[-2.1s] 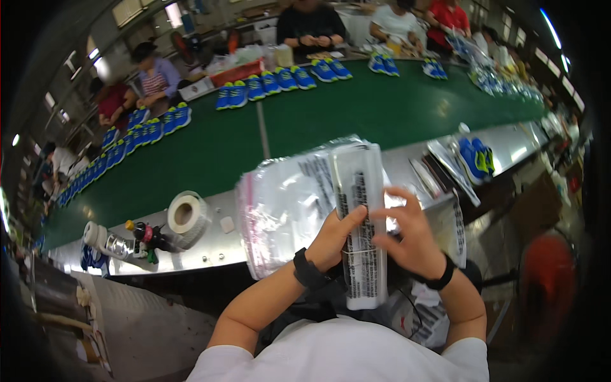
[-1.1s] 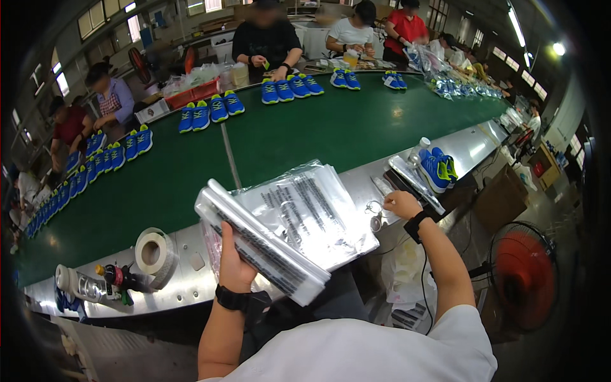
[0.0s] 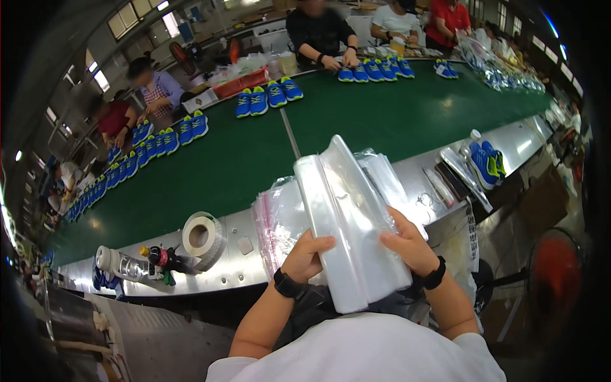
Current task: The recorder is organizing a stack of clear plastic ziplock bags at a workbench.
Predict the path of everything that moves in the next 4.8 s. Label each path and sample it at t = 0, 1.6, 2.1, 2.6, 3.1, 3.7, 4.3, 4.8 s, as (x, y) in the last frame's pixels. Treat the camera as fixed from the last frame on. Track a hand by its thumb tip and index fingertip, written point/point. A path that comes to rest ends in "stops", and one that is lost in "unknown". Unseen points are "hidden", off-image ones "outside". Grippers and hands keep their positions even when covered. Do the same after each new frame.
bundle of clear ziplock bags: (351, 227) (351, 210) (347, 221) (348, 218) (351, 219) (346, 218) (344, 213) (342, 213)
left hand: (334, 238)/(339, 218) (347, 204)/(356, 198) (343, 212)/(346, 202) (335, 210)/(340, 200) (330, 210)/(341, 203) (330, 209)/(335, 203) (288, 215)/(291, 203) (262, 230)/(265, 218)
right hand: (378, 239)/(377, 206) (352, 235)/(351, 185) (345, 235)/(343, 204) (364, 219)/(354, 203) (355, 219)/(351, 200) (359, 216)/(351, 201) (403, 194)/(394, 180) (431, 184)/(421, 169)

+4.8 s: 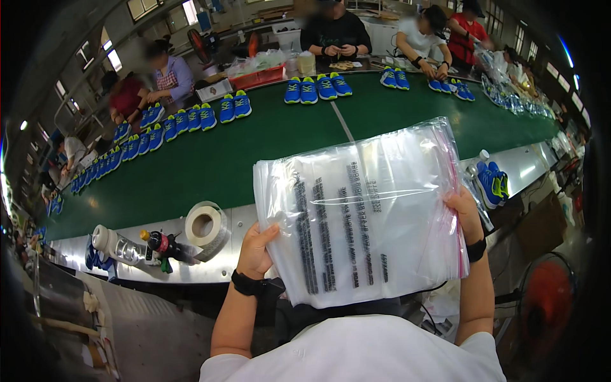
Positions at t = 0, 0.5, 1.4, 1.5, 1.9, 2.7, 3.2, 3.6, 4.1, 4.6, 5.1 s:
bundle of clear ziplock bags: (360, 218) (359, 210) (443, 158) (440, 160) (383, 133) (348, 218) (347, 220) (351, 222) stops
left hand: (276, 227)/(280, 215) (272, 223)/(278, 211) (363, 254)/(354, 205) (379, 263)/(366, 195) (361, 199)/(351, 163) (278, 217)/(314, 218) (296, 231)/(303, 231) (298, 234)/(301, 233) (292, 245)/(292, 237) (295, 255)/(292, 239) (306, 252)/(310, 239)
right hand: (446, 198)/(438, 183) (449, 189)/(441, 175) (463, 115)/(457, 110) (457, 111)/(454, 111) (428, 110)/(432, 103) (307, 225)/(308, 213) (308, 272)/(301, 242) (303, 281)/(305, 242) (298, 290)/(303, 255) (342, 292)/(342, 260) (363, 287)/(368, 254)

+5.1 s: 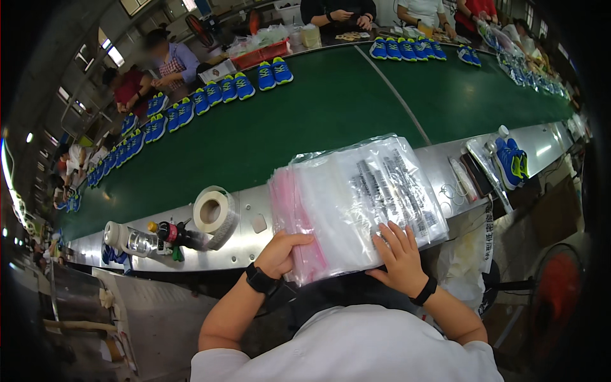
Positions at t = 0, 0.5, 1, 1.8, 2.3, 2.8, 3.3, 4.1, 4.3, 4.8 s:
bundle of clear ziplock bags: (357, 205) (397, 172) (380, 203) (342, 205) (342, 195) (366, 199) stops
left hand: (311, 236)/(316, 222) (381, 152)/(386, 143) (241, 253)/(259, 240) (327, 267)/(330, 227) (320, 275)/(320, 232) (326, 259)/(328, 227) (316, 269)/(318, 248) (316, 266)/(316, 250) (313, 264)/(313, 248) (308, 264)/(310, 250)
right hand: (372, 272)/(377, 238) (444, 215)/(447, 204) (509, 88)/(506, 71) (376, 157)/(372, 141) (369, 198)/(368, 173) (470, 217)/(468, 213) (460, 173)/(460, 171) (466, 195)/(465, 193) (459, 201)/(463, 198) (453, 200)/(454, 197)

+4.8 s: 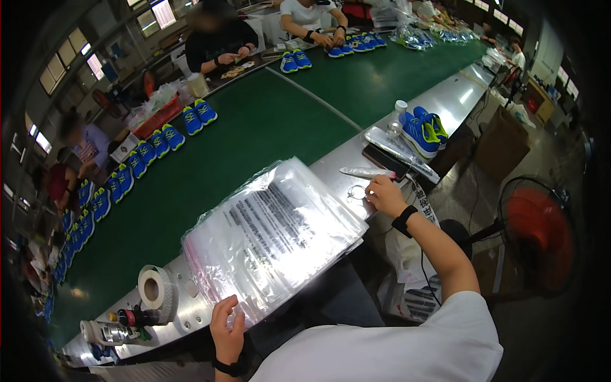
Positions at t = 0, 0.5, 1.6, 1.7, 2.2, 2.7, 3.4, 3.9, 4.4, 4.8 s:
bundle of clear ziplock bags: hidden hidden hidden hidden hidden hidden hidden (420, 312) (429, 300) (369, 274)
left hand: (240, 315)/(235, 302) (239, 315)/(235, 303) (237, 315)/(234, 302) (236, 315)/(233, 302) (234, 313)/(232, 300) (257, 320)/(262, 305) (323, 320)/(324, 308) (321, 323)/(326, 311) (418, 322)/(419, 296) (382, 285)/(367, 271)
right hand: (370, 198)/(370, 194) (366, 195)/(367, 193) (371, 198)/(368, 195) (365, 203)/(359, 196) (369, 212)/(364, 207) (449, 259)/(441, 261) (400, 308)/(400, 302) (398, 311)/(398, 310) (450, 306)/(431, 291) (418, 275)/(420, 270)

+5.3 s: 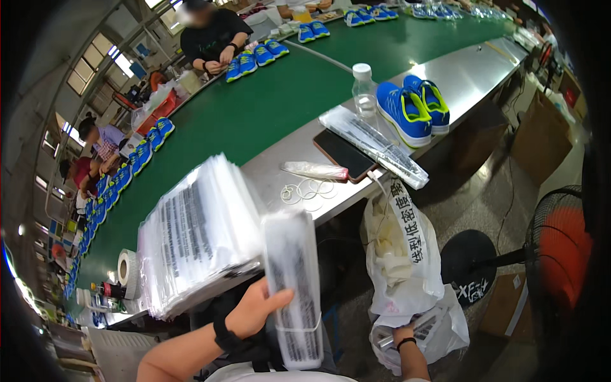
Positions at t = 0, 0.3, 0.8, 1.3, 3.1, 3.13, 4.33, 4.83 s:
bundle of clear ziplock bags: (292, 286) (294, 208) (267, 184) stops
bundle of clear ziplock bags: (420, 329) (420, 334) (358, 305) (160, 257) (149, 246) (151, 248) (141, 248) (132, 249)
thin rubber band: hidden hidden (342, 314) (150, 262) hidden hidden hidden hidden
left hand: (289, 292)/(294, 285) (275, 181)/(287, 190) (300, 274)/(302, 219) (158, 237)/(178, 246) (136, 247)/(151, 237) (138, 247)/(154, 237) (129, 259)/(139, 239) (123, 243)/(142, 232)
right hand: (395, 333)/(397, 323) (435, 326)/(441, 321) (409, 288)/(406, 267) (159, 268)/(156, 256) (147, 259)/(157, 221) (147, 256)/(157, 221) (156, 243)/(156, 204) (126, 269)/(136, 224)

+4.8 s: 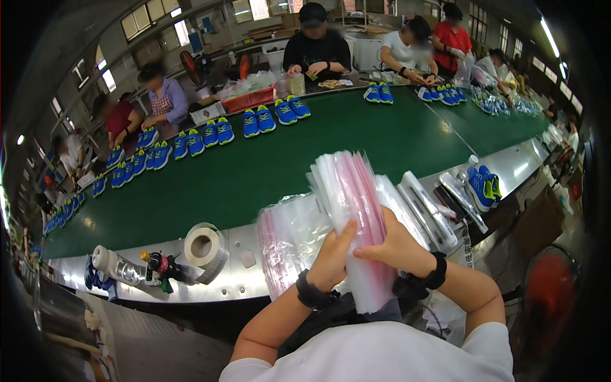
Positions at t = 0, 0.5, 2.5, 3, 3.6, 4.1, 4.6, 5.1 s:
bundle of clear ziplock bags: (359, 229) (361, 227) (360, 121) (333, 131) (342, 144) (343, 160) (349, 151) (347, 233)
left hand: (352, 221)/(364, 216) (351, 219)/(365, 216) (351, 186)/(342, 148) (325, 110)/(324, 105) (313, 38)/(320, 35) (292, 37)/(301, 33) (257, 168)/(258, 153) (278, 211)/(292, 214)
right hand: (360, 248)/(371, 208) (375, 230)/(371, 209) (377, 97)/(374, 87) (351, 69)/(339, 72) (388, 215)/(368, 208) (392, 223)/(366, 199) (415, 139)/(408, 134) (392, 248)/(382, 240)

